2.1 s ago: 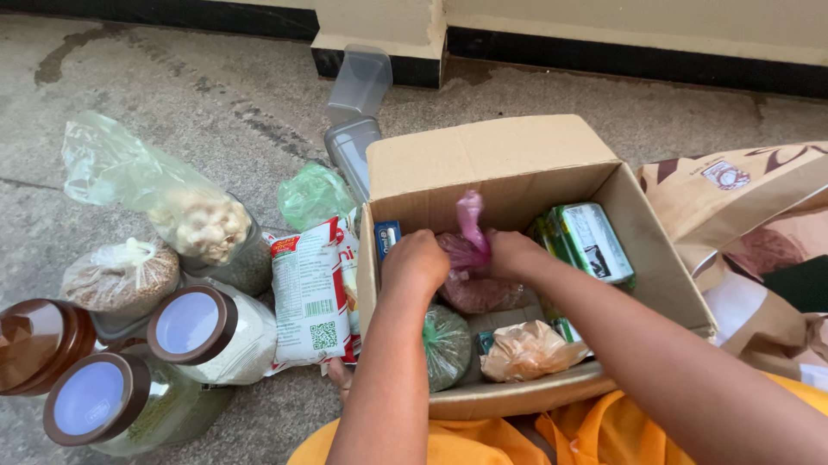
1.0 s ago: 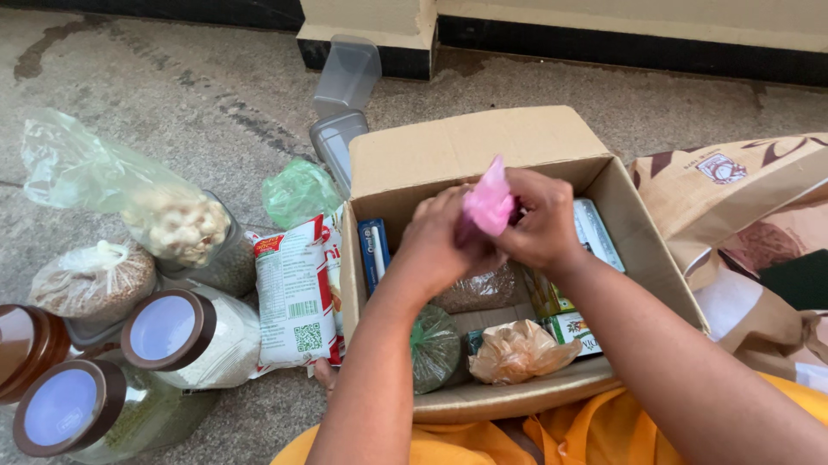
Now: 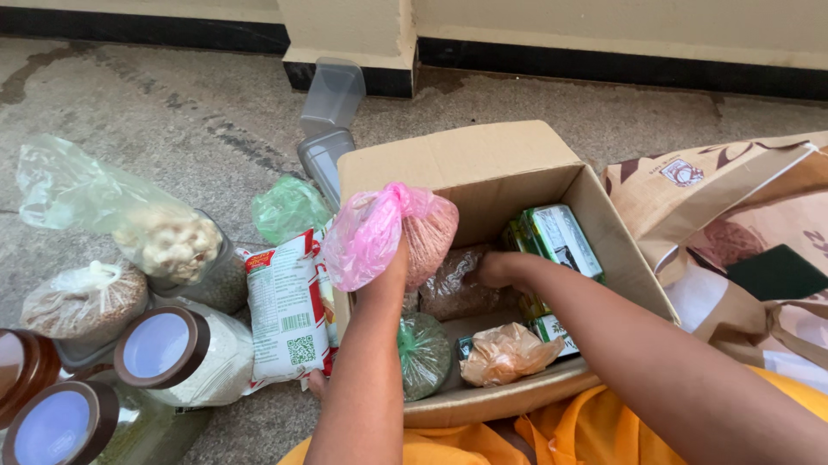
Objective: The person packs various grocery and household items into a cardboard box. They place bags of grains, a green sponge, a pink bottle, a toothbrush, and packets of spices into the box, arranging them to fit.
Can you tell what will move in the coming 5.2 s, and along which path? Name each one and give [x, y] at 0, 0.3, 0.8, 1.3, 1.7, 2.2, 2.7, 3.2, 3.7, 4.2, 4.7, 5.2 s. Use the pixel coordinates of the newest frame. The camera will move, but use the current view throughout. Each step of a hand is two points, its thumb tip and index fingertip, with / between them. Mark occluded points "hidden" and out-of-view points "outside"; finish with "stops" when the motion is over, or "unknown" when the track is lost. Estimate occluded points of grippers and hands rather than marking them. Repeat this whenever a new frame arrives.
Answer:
pink plastic bag of grains: [404, 232] [402, 236] [403, 235] [406, 235] [407, 241] [415, 252] [441, 271] [456, 290] [444, 290] [456, 296] [450, 295] [456, 288]
clear packet of brown grains: [458, 285] [458, 288] [457, 286] [456, 282] [456, 285] [486, 259] [524, 247] [540, 247] [546, 255] [542, 256] stops
left hand: [393, 209]/[389, 203] [393, 211]/[388, 207] [393, 211]/[389, 205] [396, 210]/[392, 205] [404, 212]/[400, 206] [423, 227]/[420, 220] [445, 252]/[450, 244] [466, 265]/[454, 275] [443, 272]/[433, 268] [455, 269]/[433, 245] [452, 267]/[444, 252] [458, 247]/[448, 245]
right hand: [462, 282]/[477, 273] [461, 267]/[474, 270] [463, 274]/[474, 268] [457, 279]/[475, 255] [455, 276]/[462, 240] [498, 253]/[504, 223] [553, 255]/[563, 211] [572, 245]/[586, 203] [575, 250]/[583, 211] [569, 250]/[579, 212] [568, 248]/[576, 210] [564, 244]/[571, 209]

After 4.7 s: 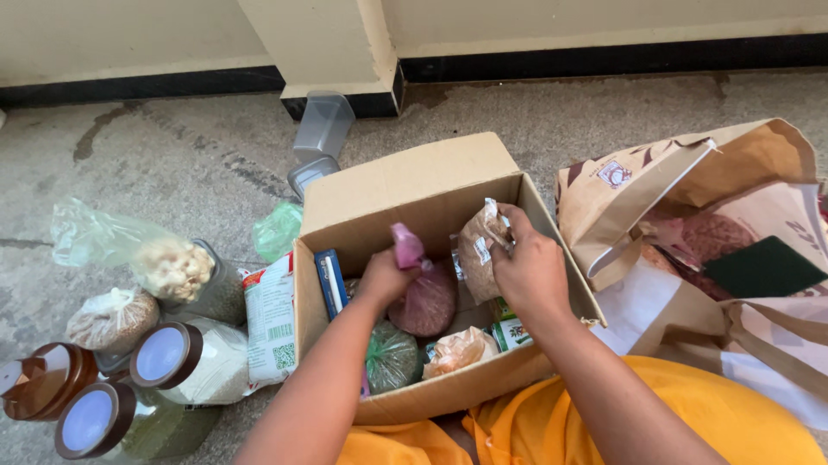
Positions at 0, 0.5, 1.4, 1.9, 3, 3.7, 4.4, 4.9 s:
pink plastic bag of grains: [422, 294] [416, 287] [433, 279] [427, 276] [430, 288] [440, 293] [444, 293] [447, 296]
left hand: [421, 268]/[415, 255] [414, 249]/[408, 248] [423, 245]/[428, 247] [418, 242]/[417, 244] [422, 273]/[404, 255] [424, 315]/[444, 255] [421, 308]/[446, 263] [431, 299]/[444, 272]
right hand: [491, 243]/[499, 206] [488, 239]/[496, 205] [495, 229]/[502, 197] [502, 224]/[512, 195] [503, 224]/[514, 194] [504, 228]/[513, 196] stops

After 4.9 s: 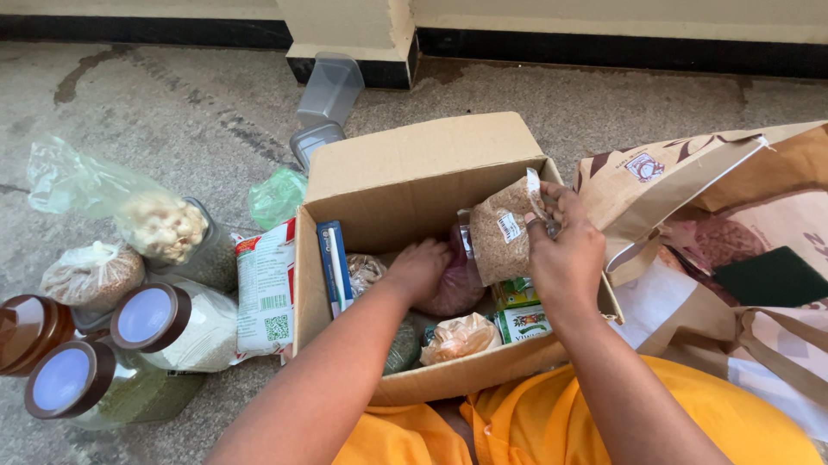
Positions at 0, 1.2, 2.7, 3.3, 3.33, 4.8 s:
pink plastic bag of grains: [455, 283] [447, 300] stops
clear packet of brown grains: [503, 229] [442, 262] stops
beige printed shopping bag: [718, 252] [718, 252] [718, 252] [718, 252] [718, 252] [757, 267]
left hand: [435, 284]/[451, 257] [414, 230]/[415, 245] [448, 318]/[465, 304] [450, 324]/[462, 304] [450, 323]/[462, 304] [568, 243]/[566, 230]
right hand: [534, 221]/[544, 184] [503, 242]/[499, 203] [496, 255]/[488, 245] [494, 255]/[488, 246] [493, 255]/[488, 246] [723, 202]/[712, 203]

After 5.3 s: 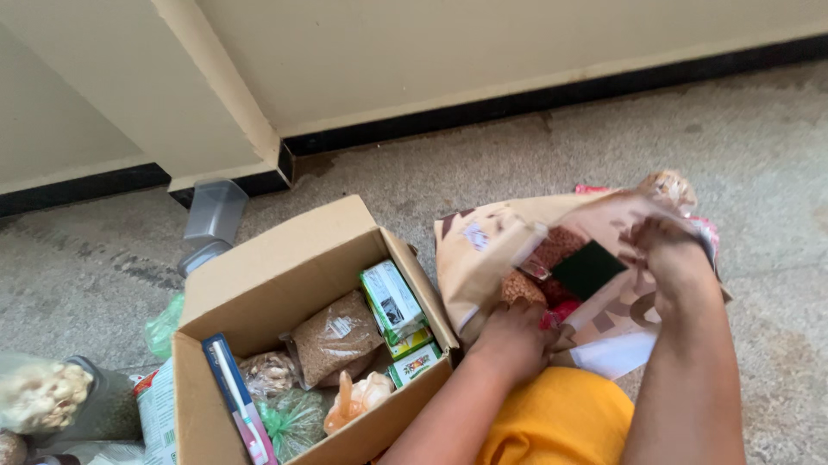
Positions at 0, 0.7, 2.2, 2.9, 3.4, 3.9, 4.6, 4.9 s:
green scouring pad: [587, 269] [587, 269] [587, 269] [566, 268] [561, 266] [533, 271] [339, 312] [361, 273]
clear packet of cotton swabs: hidden hidden hidden hidden hidden [451, 238] [267, 323] [270, 319]
small shiny silver packet: hidden hidden hidden [585, 231] [570, 234] [549, 238] [356, 296] [378, 270]
beige printed shopping bag: [563, 278] [538, 267] stops
left hand: [547, 354]/[557, 333] [503, 308]/[506, 296] [496, 274]/[486, 251] [484, 253]/[478, 234] [508, 251]/[516, 226] [403, 282]/[409, 269] [246, 321]/[246, 309] [247, 320]/[253, 312]
right hand: [634, 231]/[623, 234] [539, 284]/[538, 272] [536, 262]/[532, 255] [568, 238]/[581, 232] [555, 278]/[595, 249] [537, 267]/[555, 231] [336, 313]/[351, 285] [356, 280]/[369, 259]

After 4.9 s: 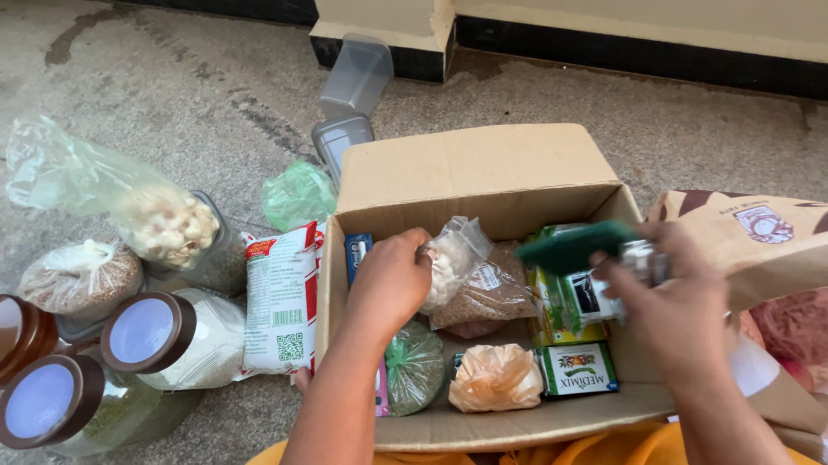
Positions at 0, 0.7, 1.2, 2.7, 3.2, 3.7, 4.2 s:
green scouring pad: [577, 247] [597, 227] [572, 241] [572, 240] [571, 241] [575, 232] [592, 230]
clear packet of cotton swabs: [450, 262] [446, 286] [448, 283] [494, 317] [494, 294] [499, 287] [512, 292]
small shiny silver packet: [640, 262] [675, 247] [641, 253] [634, 251] [633, 254] [640, 251] [667, 253]
left hand: [426, 254]/[427, 244] [412, 271]/[421, 256] [420, 263]/[425, 249] [467, 291]/[486, 263] [456, 258]/[462, 253] [490, 328]/[508, 252] [503, 291]/[507, 234]
right hand: [600, 262]/[622, 239] [630, 237]/[666, 221] [605, 251]/[635, 228] [607, 251]/[631, 231] [607, 253]/[631, 231] [612, 246]/[639, 227] [631, 245]/[663, 224]

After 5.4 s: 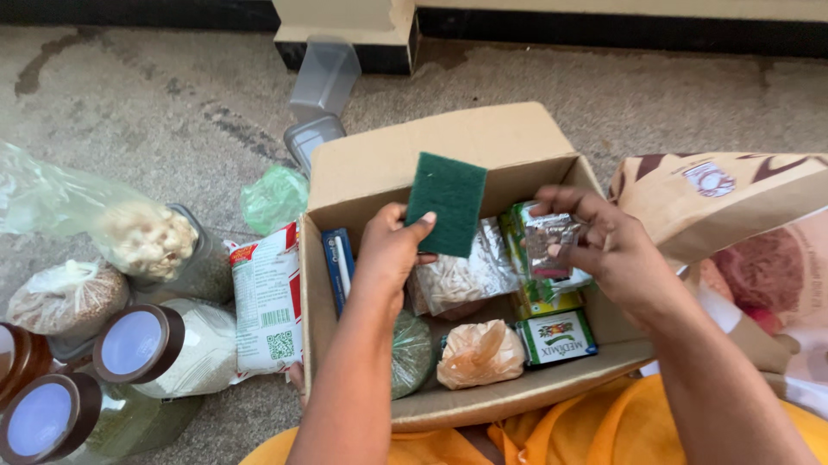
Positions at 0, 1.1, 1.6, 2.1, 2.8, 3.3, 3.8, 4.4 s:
green scouring pad: [445, 204] [454, 206] [453, 213] [469, 220] [496, 225] [554, 264] [552, 332] [537, 242]
small shiny silver packet: [552, 245] [472, 293] [569, 271] [544, 350] [553, 345] stops
left hand: [431, 214]/[429, 212] [439, 219]/[435, 221] [441, 220]/[432, 214] [456, 232]/[445, 225] [479, 236]/[474, 230] [521, 260]/[502, 235] [520, 318]/[501, 305] [501, 240]/[493, 237]
right hand: [553, 249]/[541, 196] [495, 297]/[492, 282] [603, 261]/[574, 244] [564, 339]/[538, 338] [580, 281]/[563, 278] [575, 252]/[569, 203] [544, 308]/[519, 274] [575, 238]/[570, 224]

